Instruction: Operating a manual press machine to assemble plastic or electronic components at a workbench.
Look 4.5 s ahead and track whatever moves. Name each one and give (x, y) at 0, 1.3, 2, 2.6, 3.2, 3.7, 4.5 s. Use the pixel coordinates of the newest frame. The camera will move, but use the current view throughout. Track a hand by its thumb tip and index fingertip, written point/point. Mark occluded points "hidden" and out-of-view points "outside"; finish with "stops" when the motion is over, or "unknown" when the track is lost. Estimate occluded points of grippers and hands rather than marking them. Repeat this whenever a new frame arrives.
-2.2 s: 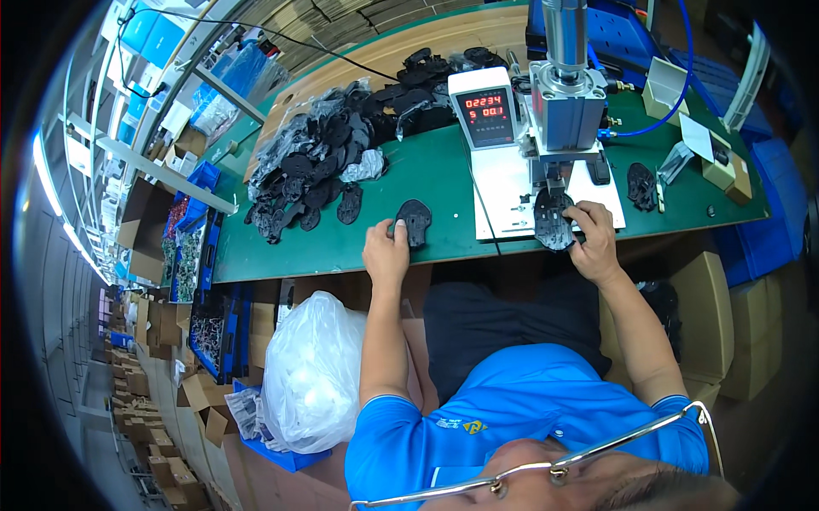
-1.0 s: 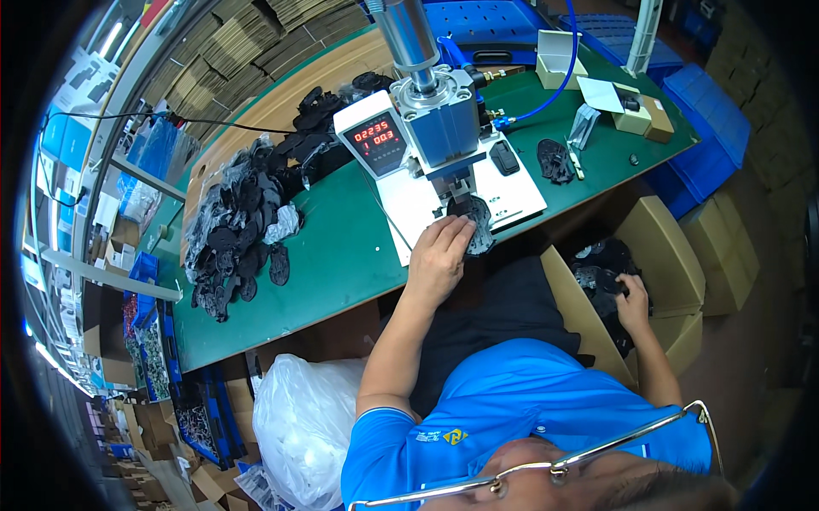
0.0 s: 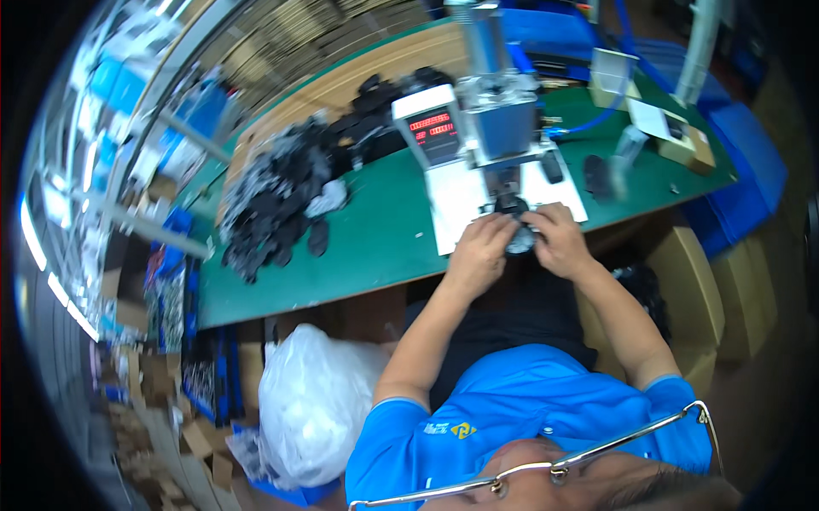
black oval plastic plate: (514, 224) (510, 225) (611, 267) hidden hidden hidden hidden
black oval plastic plate: (317, 236) (419, 268) (506, 230) (513, 224) stops
left hand: (492, 250)/(513, 222) (412, 279)/(411, 271) (484, 243)/(501, 225) (493, 245)/(510, 219) (491, 253)/(507, 220) (357, 205)/(328, 191) (348, 186)/(328, 189)
right hand: (538, 235)/(526, 216) (531, 237)/(522, 218) (616, 282)/(620, 265) (605, 277)/(608, 254) (533, 237)/(520, 215) stops

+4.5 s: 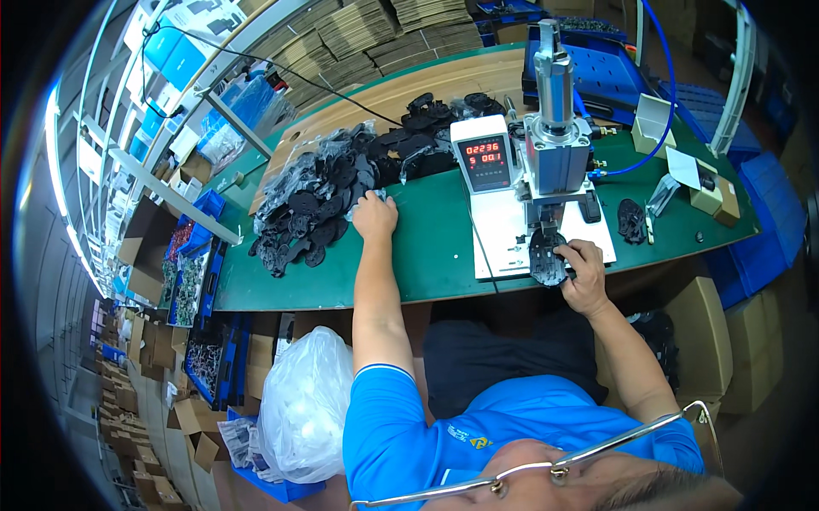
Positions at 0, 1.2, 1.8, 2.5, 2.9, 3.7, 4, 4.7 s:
black oval plastic plate: (548, 257) (547, 254) (549, 255) (556, 250) (555, 252) (552, 252) (569, 257) (650, 327)
clear plastic bag: (367, 202) (400, 233) (406, 216) (331, 250) hidden hidden hidden hidden
black oval plastic plate: hidden (399, 237) (404, 227) (406, 217) (406, 217) (412, 214) (412, 217) (408, 237)
left hand: (390, 198)/(370, 197) (368, 230)/(361, 228) (398, 180)/(394, 183) (330, 268)/(332, 268) (295, 405)/(298, 407) (415, 223)/(394, 207) (404, 222)/(397, 213) (397, 243)/(393, 235)
right hand: (565, 271)/(559, 250) (566, 271)/(558, 247) (569, 273)/(561, 249) (579, 267)/(567, 241) (577, 267)/(565, 241) (572, 266)/(562, 244) (576, 267)/(576, 248) (657, 357)/(655, 331)

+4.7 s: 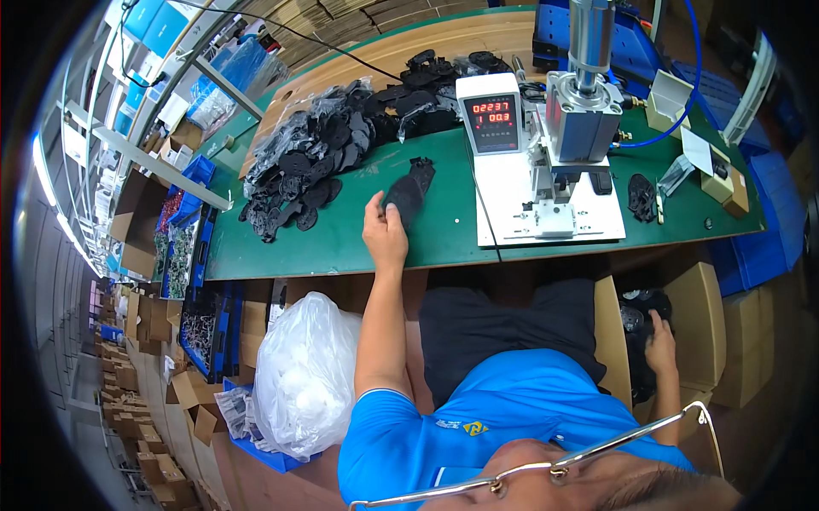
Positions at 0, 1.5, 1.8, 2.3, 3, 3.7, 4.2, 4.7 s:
black oval plastic plate: (404, 199) (556, 224) (552, 226) (546, 226) (552, 227) (553, 229) (579, 223) (657, 301)
black oval plastic plate: (421, 175) (421, 175) (421, 175) (413, 176) (398, 168) (384, 191) (517, 233) (562, 227)
left hand: (393, 206)/(388, 197) (531, 245)/(553, 223) (527, 248)/(551, 225) (421, 187)/(399, 176) (398, 176)/(388, 181) (390, 192)/(381, 189) (490, 240)/(501, 226) (531, 239)/(552, 222)
right hand: (655, 337)/(655, 311) (571, 239)/(566, 215) (566, 245)/(560, 222) (555, 244)/(547, 222) (547, 243)/(548, 221) (559, 246)/(555, 225) (576, 239)/(579, 218) (649, 307)/(655, 296)

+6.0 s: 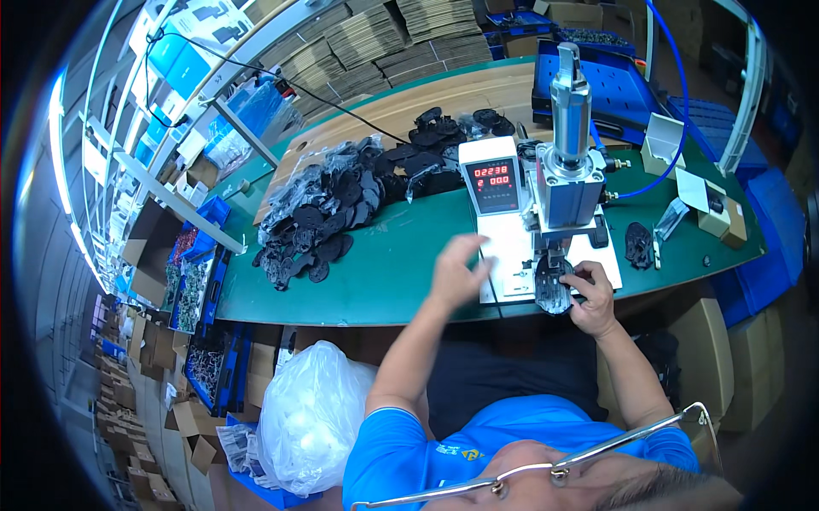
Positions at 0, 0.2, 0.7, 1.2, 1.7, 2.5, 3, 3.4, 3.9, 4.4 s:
black oval plastic plate: (553, 284) (552, 284) (553, 285) (556, 281) (569, 274) (559, 280) (563, 282) (556, 278) (566, 276) (565, 275)
clear plastic bag: (420, 178) (417, 181) (407, 180) (408, 234) (363, 291) hidden hidden hidden hidden hidden
black oval plastic plate: hidden hidden hidden hidden hidden (318, 261) (325, 265) (301, 270) (386, 351) (329, 372)
left hand: (488, 258)/(484, 237) (419, 206)/(400, 194) (392, 191)/(389, 194) (411, 261)/(393, 247) (366, 305)/(366, 300) (349, 262)/(327, 250) (350, 250)/(334, 246) (291, 279)/(293, 282) (385, 353)/(385, 353) (326, 375)/(328, 367)
right hand: (569, 296)/(565, 279) (566, 295)/(563, 279) (569, 299)/(564, 279) (572, 295)/(569, 277) (587, 289)/(579, 268) (575, 291)/(572, 275) (579, 294)/(574, 277) (573, 291)/(567, 270) (588, 294)/(575, 270) (584, 288)/(574, 268)

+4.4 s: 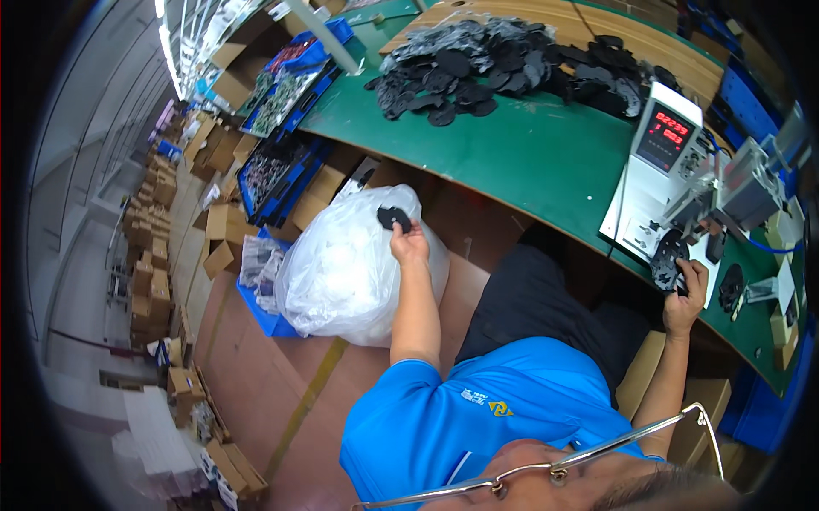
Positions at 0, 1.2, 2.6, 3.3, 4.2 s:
black oval plastic plate: (669, 261) (671, 261) (670, 260) (665, 261) (640, 435)
black oval plastic plate: (394, 220) (342, 260) (349, 221) (537, 228) (663, 262)
left hand: (390, 222)/(396, 215) (340, 261)/(346, 259) (342, 226)/(346, 225) (542, 239)/(544, 222) (644, 261)/(665, 252)
right hand: (675, 285)/(680, 261) (676, 286)/(682, 260) (675, 285)/(681, 259) (668, 281)/(677, 262) (648, 443)/(656, 437)

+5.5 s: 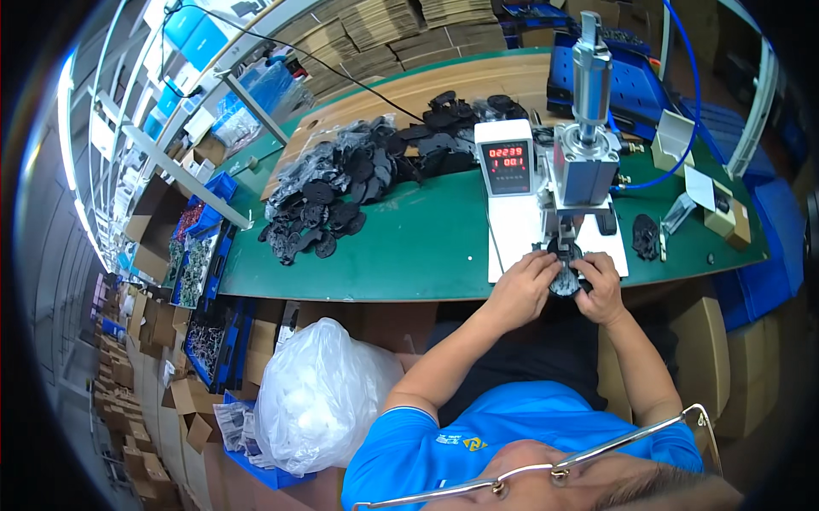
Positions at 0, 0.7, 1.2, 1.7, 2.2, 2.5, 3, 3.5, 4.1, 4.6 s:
black oval plastic plate: (564, 267) (562, 270) (563, 267) (562, 268) (564, 268) (564, 269) (564, 270) (566, 266) (560, 262) (640, 315)
grey oval plastic plate: hidden (438, 143) (439, 144) (446, 145) (446, 145) (437, 147) (422, 224) stops
black oval plastic plate: hidden hidden hidden (417, 136) (445, 218) (436, 227) stops
black oval plastic plate: hidden hidden hidden hidden hidden hidden (425, 152) (399, 274) (433, 294) (559, 268)
left hand: (546, 285)/(558, 263) (439, 175)/(444, 152) (437, 174)/(437, 160) (423, 145)/(415, 140) (461, 230)/(441, 209) (447, 170)/(439, 151) (421, 157)/(414, 154) (384, 296)/(389, 274) (430, 312)/(434, 295) (547, 284)/(558, 270)
right hand: (578, 286)/(576, 263) (570, 283)/(574, 267) (571, 281)/(575, 264) (574, 285)/(575, 266) (573, 281)/(576, 265) (572, 281)/(576, 265) (574, 285)/(577, 267) (577, 281)/(577, 262) (569, 276)/(572, 260) (641, 327)/(649, 314)

